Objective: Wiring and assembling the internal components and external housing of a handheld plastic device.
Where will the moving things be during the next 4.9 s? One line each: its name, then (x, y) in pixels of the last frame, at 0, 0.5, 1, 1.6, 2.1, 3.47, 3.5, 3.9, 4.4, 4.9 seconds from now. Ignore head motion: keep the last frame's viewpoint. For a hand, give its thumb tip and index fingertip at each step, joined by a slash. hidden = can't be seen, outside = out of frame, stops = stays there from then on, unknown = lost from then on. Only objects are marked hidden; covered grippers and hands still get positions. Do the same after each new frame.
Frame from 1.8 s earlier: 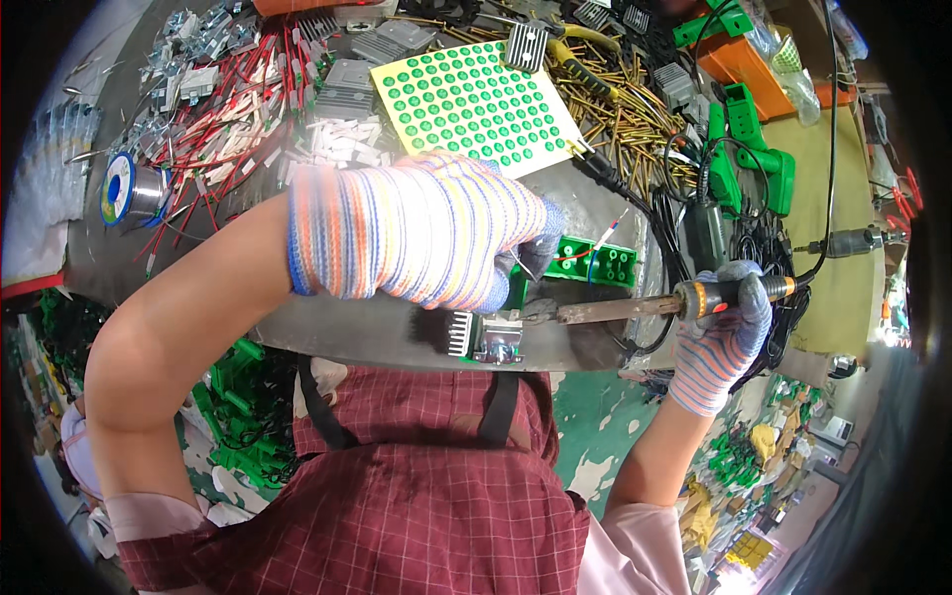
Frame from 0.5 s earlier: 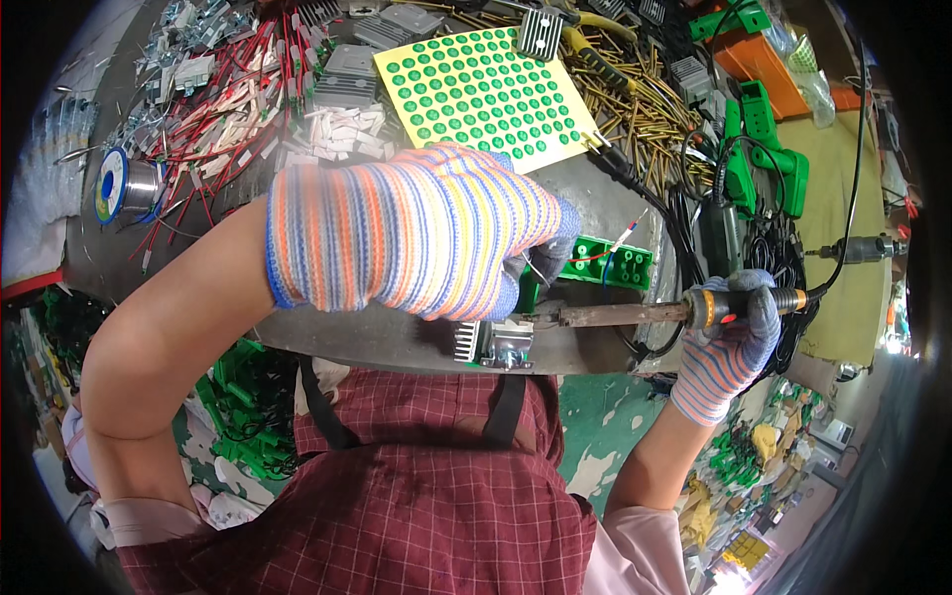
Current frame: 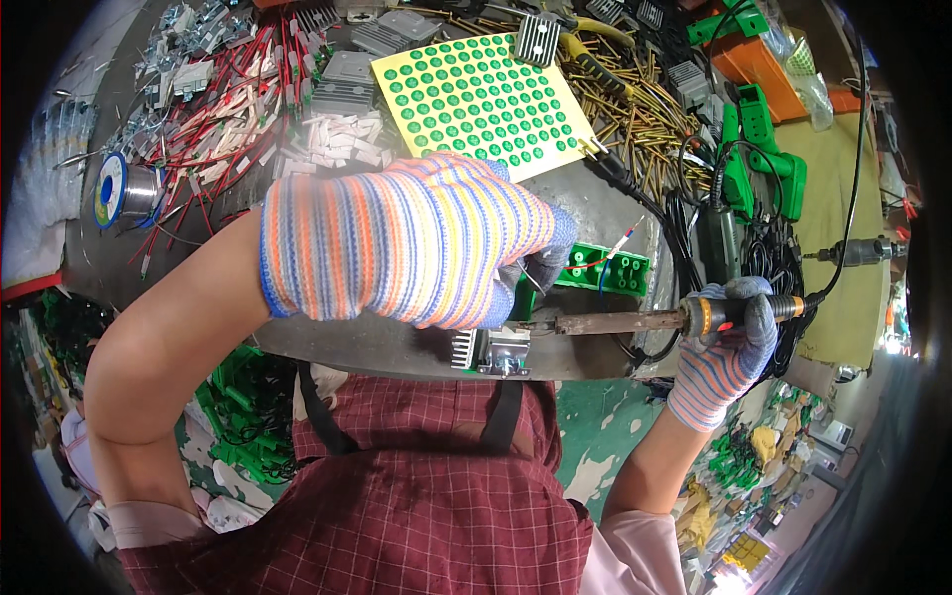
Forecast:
strand of solder wire: hidden (172, 247) (218, 319) (225, 315) (227, 305) hidden hidden hidden hidden hidden
red wire with white sleeve: (616, 247) (616, 247) (616, 247) (616, 247) (616, 247) (619, 237) (617, 237) (597, 252) hidden hidden
left hand: (488, 292)/(511, 276) (499, 292)/(516, 269) (460, 297)/(458, 274) (458, 324)/(477, 306) (463, 328)/(482, 309) (599, 249)/(594, 232) (598, 249)/(597, 234) (577, 254)/(576, 236) (532, 308)/(551, 293) (529, 308)/(556, 282)
right hand: (760, 308)/(745, 291) (758, 307)/(745, 291) (752, 295)/(735, 279) (755, 291)/(735, 277) (750, 293)/(732, 277) (748, 295)/(730, 282) (749, 297)/(731, 284) (752, 297)/(733, 285) (755, 300)/(737, 286) (764, 305)/(752, 287)

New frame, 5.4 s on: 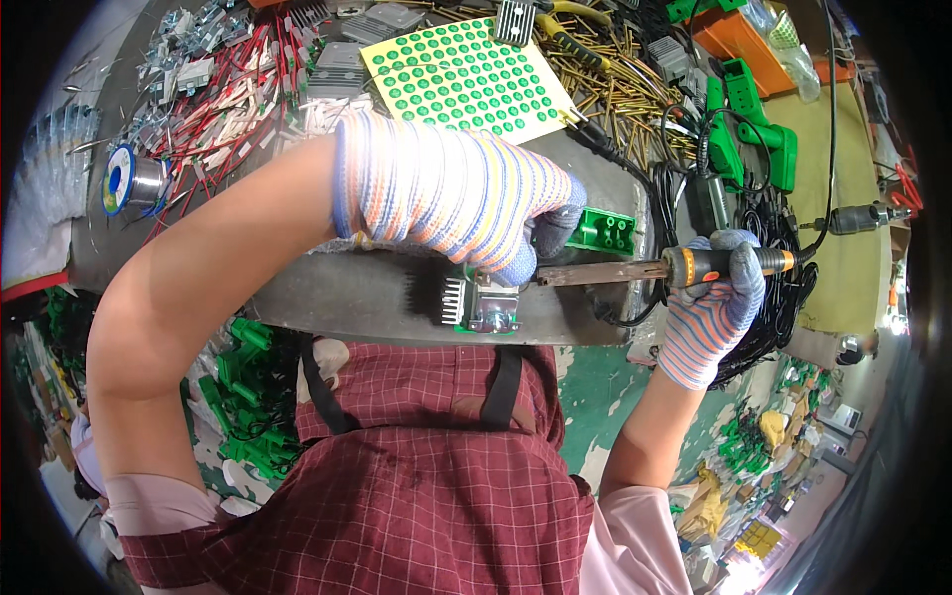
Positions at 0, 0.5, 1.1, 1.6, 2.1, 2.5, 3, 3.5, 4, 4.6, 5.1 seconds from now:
soldering iron with black and orange handle: (666, 268) (683, 267) outside outside stops
green device body with bubble-wrapped plate: (586, 231) (586, 231) (586, 231) (586, 231) (586, 231) (586, 231) (586, 231) (586, 231) (474, 212) stops
black power cord with plug: (665, 208) (664, 207) (648, 215) (619, 302) (672, 236) (671, 233) (674, 232) (670, 229) (661, 235) (656, 222) (645, 208)
left hand: (514, 269)/(535, 241) (513, 269)/(538, 235) (509, 285)/(541, 248) (507, 277)/(527, 239) (500, 268)/(521, 239) (503, 267)/(522, 243) (509, 266)/(527, 241) (464, 301)/(451, 266) (484, 340)/(483, 316) (473, 322)/(481, 332) (480, 327)/(487, 327)
right hand: (742, 255)/(731, 242) (761, 252)/(745, 239) outside (592, 55)/(593, 6) (511, 334)/(525, 303) (489, 341)/(516, 306) (496, 338)/(512, 315) (548, 269)/(559, 243) (515, 268)/(537, 255) (497, 249)/(516, 229) (495, 255)/(507, 230)

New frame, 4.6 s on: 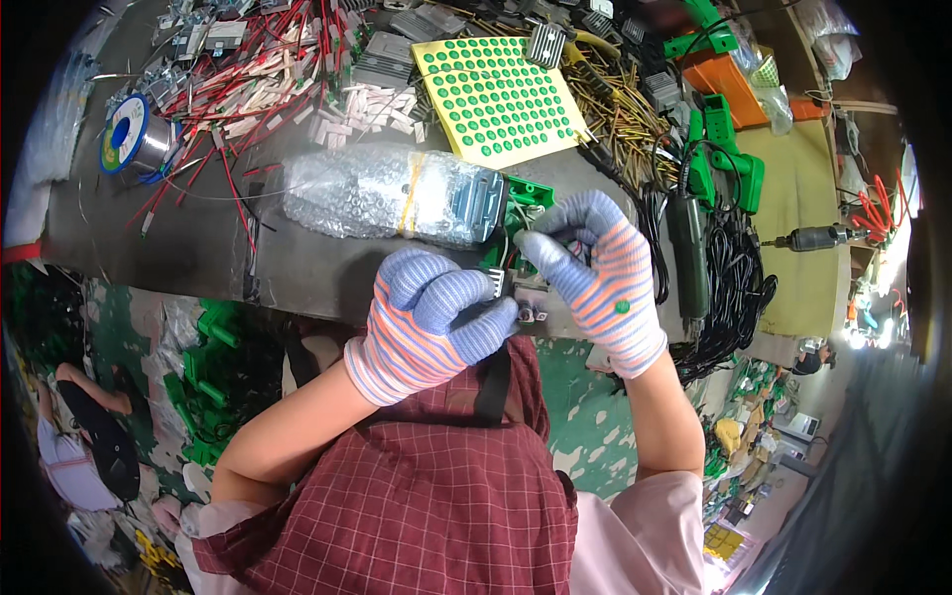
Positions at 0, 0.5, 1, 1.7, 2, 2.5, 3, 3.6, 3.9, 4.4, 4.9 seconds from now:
green device body with bubble-wrapped plate: (506, 213) (501, 211) (495, 210) (506, 215) (505, 210) (498, 209) (507, 208) (511, 212) (490, 209) (519, 207) (533, 209)
black power cord with plug: (654, 231) (649, 218) (654, 234) (680, 253) (678, 251) (673, 249) (661, 245) (668, 216) (662, 210) (665, 205) (670, 216)
left hand: (491, 313)/(504, 320) (492, 319)/(510, 316) (494, 321)/(497, 317) (480, 316)/(524, 281) (481, 315)/(527, 276) (501, 320)/(513, 270) (496, 328)/(510, 276) (493, 321)/(528, 274) (472, 314)/(504, 267) (501, 321)/(512, 272) (499, 331)/(515, 272)
right hand: (523, 246)/(538, 229) (524, 250)/(532, 230) (528, 285)/(539, 249) (536, 280)/(548, 262) (531, 279)/(537, 267) (532, 269)/(535, 258) (598, 330)/(616, 307) (627, 270)/(638, 249) (621, 270)/(623, 250) (619, 271)/(625, 245) (581, 274)/(586, 245)

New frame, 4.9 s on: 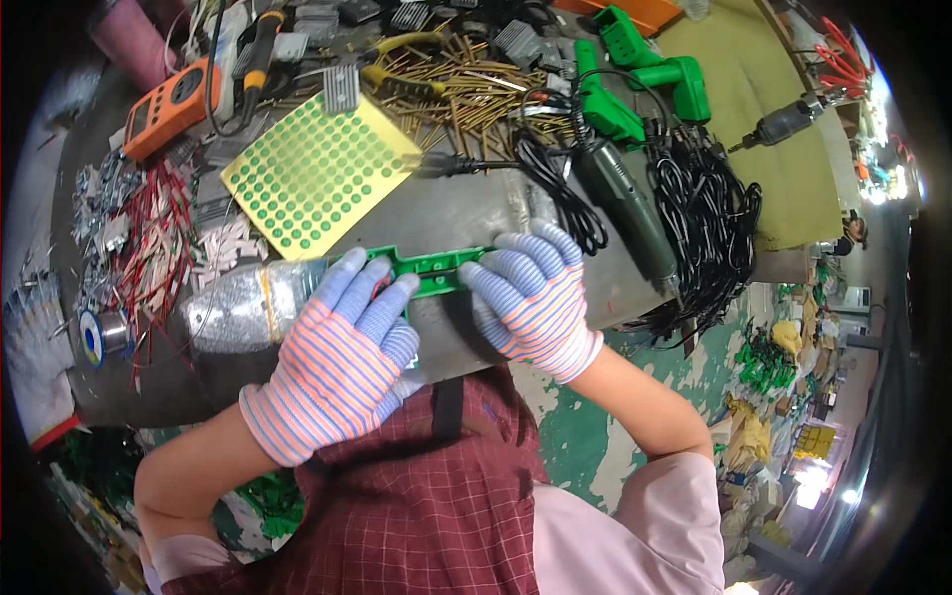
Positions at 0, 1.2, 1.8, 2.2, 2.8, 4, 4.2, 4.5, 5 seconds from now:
green device body with bubble-wrapped plate: (381, 271) (348, 279) (348, 279) (348, 279) (348, 279) (348, 279) (348, 279) (348, 279) (346, 288)
green plastic housing cover: (607, 107) (623, 85) (757, 143) (597, 163) (555, 200) (469, 303) (461, 299) (450, 297) (425, 291)
left hand: (406, 389)/(394, 334) (425, 376)/(407, 331) (416, 378)/(397, 336) (416, 375)/(399, 333) (420, 372)/(403, 334) (420, 356)/(418, 317) (408, 369)/(398, 332) (404, 378)/(384, 345) (396, 390)/(364, 321)
right hand: (482, 299)/(471, 270) (686, 67)/(731, 66) (765, 134)/(777, 136) (698, 159)/(673, 148) (581, 203)/(594, 162) (435, 285)/(459, 242) (441, 294)/(453, 244) (451, 305)/(449, 250) (448, 294)/(427, 242)

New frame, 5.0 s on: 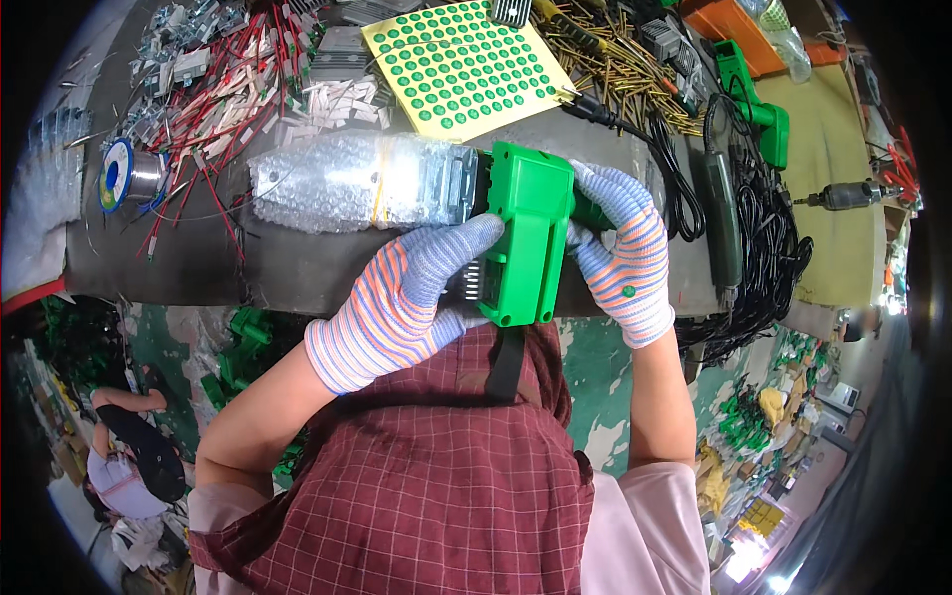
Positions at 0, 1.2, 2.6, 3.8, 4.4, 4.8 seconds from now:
green device body with bubble-wrapped plate: (479, 184) (356, 178) (454, 182) (464, 237) (474, 225) (445, 224)
green plastic housing cover: (533, 223) (583, 217) (515, 210) (514, 262) (524, 252) (508, 241)
small metal control module with white fins: (473, 280) hidden (470, 270) (457, 302) (466, 305) (457, 319)
left hand: (483, 315)/(497, 223) (485, 279)/(510, 211) (513, 183)/(500, 141) (447, 239)/(478, 174) (439, 260)/(476, 172) (434, 205)/(429, 151)
right hand: (563, 230)/(571, 170) (504, 220)/(544, 112) (541, 212)/(577, 170) (546, 170)/(601, 60) (672, 174)/(632, 84) (557, 108)/(543, 63)

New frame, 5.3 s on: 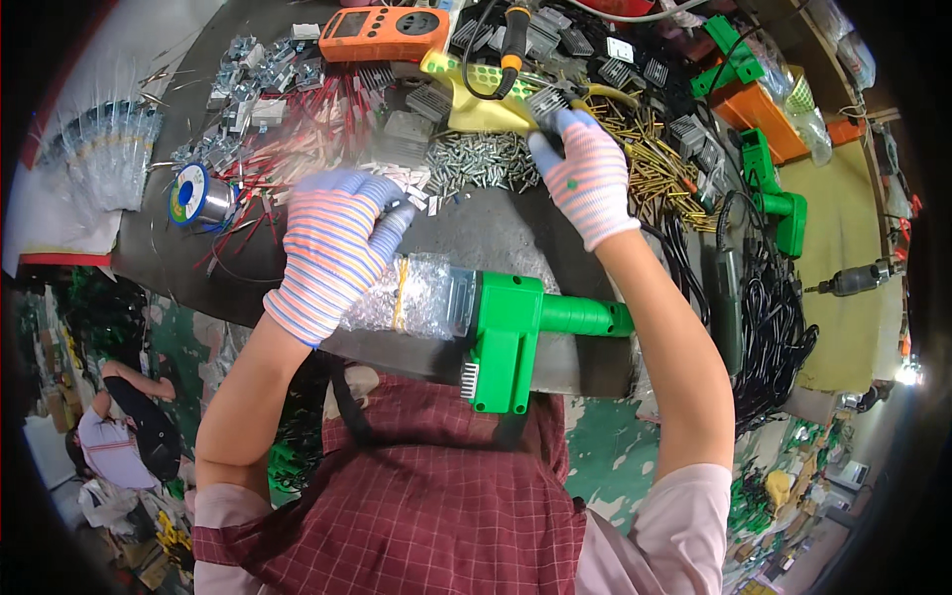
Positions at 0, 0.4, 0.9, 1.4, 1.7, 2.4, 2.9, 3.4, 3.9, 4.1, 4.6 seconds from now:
yellow sheet of green stickers: (488, 92) (471, 86) (494, 116) stops
left hand: (400, 214)/(391, 201) (441, 206)/(440, 183) (446, 193)/(457, 181) (353, 240)/(366, 212) (439, 318)/(437, 293) (470, 421)/(475, 405) (471, 417)/(486, 397) (472, 416)/(487, 403) (448, 316)/(453, 284) (451, 198)/(453, 176) (485, 249)/(495, 239)
right hand: (533, 147)/(538, 129) (538, 158)/(533, 138) (557, 199)/(568, 189) (557, 204)/(549, 188) (561, 206)/(545, 190) (539, 409)/(545, 389) (537, 406)/(548, 384) (504, 286)/(531, 277) (551, 211)/(560, 196) (594, 223)/(600, 209) (623, 366)/(639, 350)

